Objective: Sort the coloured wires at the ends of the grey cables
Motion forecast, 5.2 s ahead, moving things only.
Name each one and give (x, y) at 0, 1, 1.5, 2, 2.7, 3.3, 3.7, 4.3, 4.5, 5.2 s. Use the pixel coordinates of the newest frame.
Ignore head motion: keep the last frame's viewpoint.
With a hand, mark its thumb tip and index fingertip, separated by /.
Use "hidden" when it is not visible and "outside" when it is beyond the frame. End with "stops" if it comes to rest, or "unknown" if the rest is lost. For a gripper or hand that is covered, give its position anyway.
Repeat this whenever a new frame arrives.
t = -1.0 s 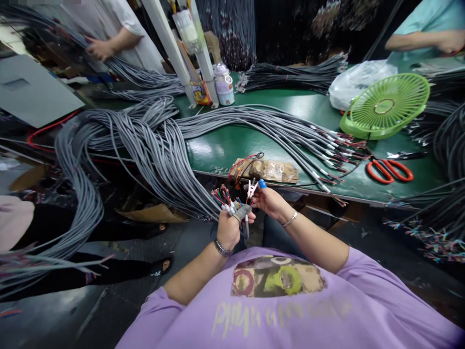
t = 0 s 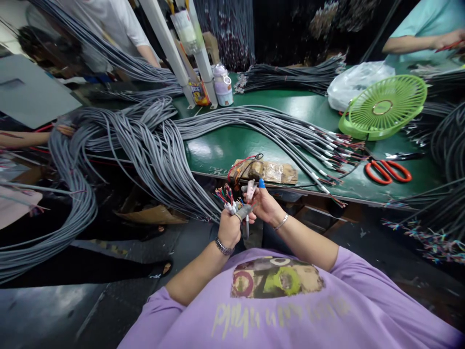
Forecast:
left hand: (252, 205)/(250, 211) (253, 219)/(252, 223) (246, 213)/(246, 217) (250, 206)/(250, 210) (247, 208)/(247, 212) (247, 205)/(248, 209) (247, 205)/(247, 210) (255, 220)/(253, 221) (249, 215)/(251, 220) (249, 206)/(249, 211)
right hand: (260, 177)/(246, 190) (249, 215)/(252, 216) (251, 205)/(253, 210) (254, 180)/(245, 190) (253, 183)/(248, 188) (255, 178)/(246, 188) (258, 177)/(245, 189) (247, 214)/(248, 216) (246, 211)/(249, 213) (255, 182)/(255, 193)

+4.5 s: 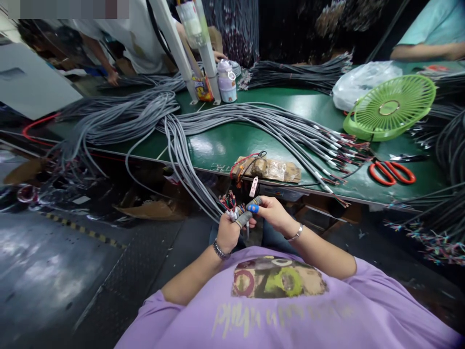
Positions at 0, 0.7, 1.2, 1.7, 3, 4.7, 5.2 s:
left hand: (252, 212)/(253, 217) (251, 203)/(252, 208) (254, 202)/(253, 207) (248, 204)/(250, 210) (253, 214)/(253, 217) (256, 201)/(256, 207) (251, 207)/(252, 211)
right hand: (249, 208)/(251, 210) (259, 179)/(258, 190) (260, 174)/(252, 185) (257, 180)/(249, 187) (247, 208)/(250, 210) (263, 174)/(246, 187) (258, 202)/(254, 204)

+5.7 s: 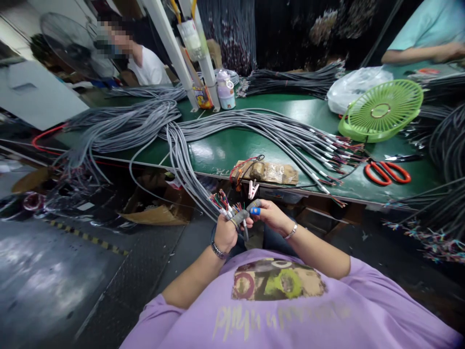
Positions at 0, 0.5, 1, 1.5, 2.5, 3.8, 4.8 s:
left hand: (246, 210)/(247, 215) (246, 211)/(247, 215) (250, 205)/(252, 211) (253, 202)/(254, 208) (252, 213)/(253, 216) (250, 207)/(252, 214) (242, 227)/(241, 222)
right hand: (251, 211)/(251, 211) (256, 200)/(252, 207) (259, 180)/(248, 190) (260, 176)/(246, 190) (249, 205)/(252, 210) (264, 180)/(252, 191) (329, 232)/(320, 321)

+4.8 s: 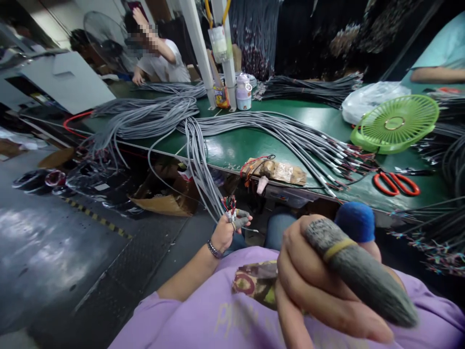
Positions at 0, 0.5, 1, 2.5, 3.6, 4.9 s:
left hand: (248, 219)/(247, 215) (245, 220)/(244, 216) (245, 221)/(243, 217) (246, 207)/(248, 205) (258, 216)/(255, 219) (264, 220)/(259, 231)
right hand: (335, 212)/(321, 282) (327, 226)/(307, 315) (324, 244)/(301, 332) (251, 213)/(253, 217) (251, 209)/(255, 211) (253, 205)/(258, 208)

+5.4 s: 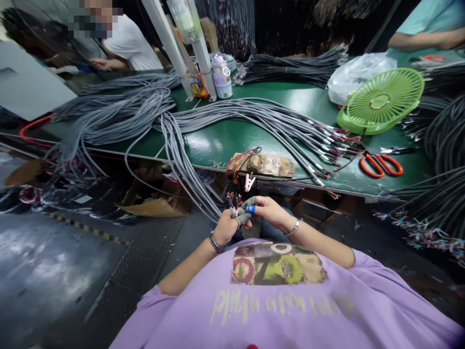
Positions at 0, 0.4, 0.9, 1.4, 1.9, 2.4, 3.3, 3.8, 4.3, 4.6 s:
left hand: (252, 213)/(251, 225) (250, 211)/(249, 218) (246, 208)/(245, 214) (249, 212)/(248, 219) (247, 211)/(246, 217) (244, 211)/(245, 216) (241, 207)/(240, 213) (241, 208)/(242, 213) (243, 211)/(243, 218) (241, 207)/(240, 214)
right hand: (247, 210)/(246, 211) (245, 206)/(250, 209) (248, 202)/(251, 204) (242, 208)/(244, 209) (251, 196)/(251, 201) (244, 208)/(249, 209) (249, 203)/(251, 207) (254, 198)/(255, 202) (249, 193)/(255, 199) (259, 179)/(254, 190)

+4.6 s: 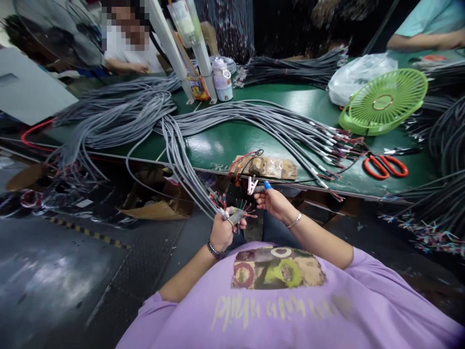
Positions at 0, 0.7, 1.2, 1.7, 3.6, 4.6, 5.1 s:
left hand: (244, 211)/(243, 217) (252, 200)/(251, 207) (251, 208)/(251, 214) (254, 212)/(253, 219) (250, 209)/(248, 217) (255, 202)/(251, 209) (250, 210)/(249, 217)
right hand: (262, 182)/(256, 193) (259, 170)/(248, 183) (259, 183)/(250, 197) (250, 208)/(254, 209) (248, 204)/(249, 207) (255, 174)/(248, 182) (252, 205)/(251, 206)

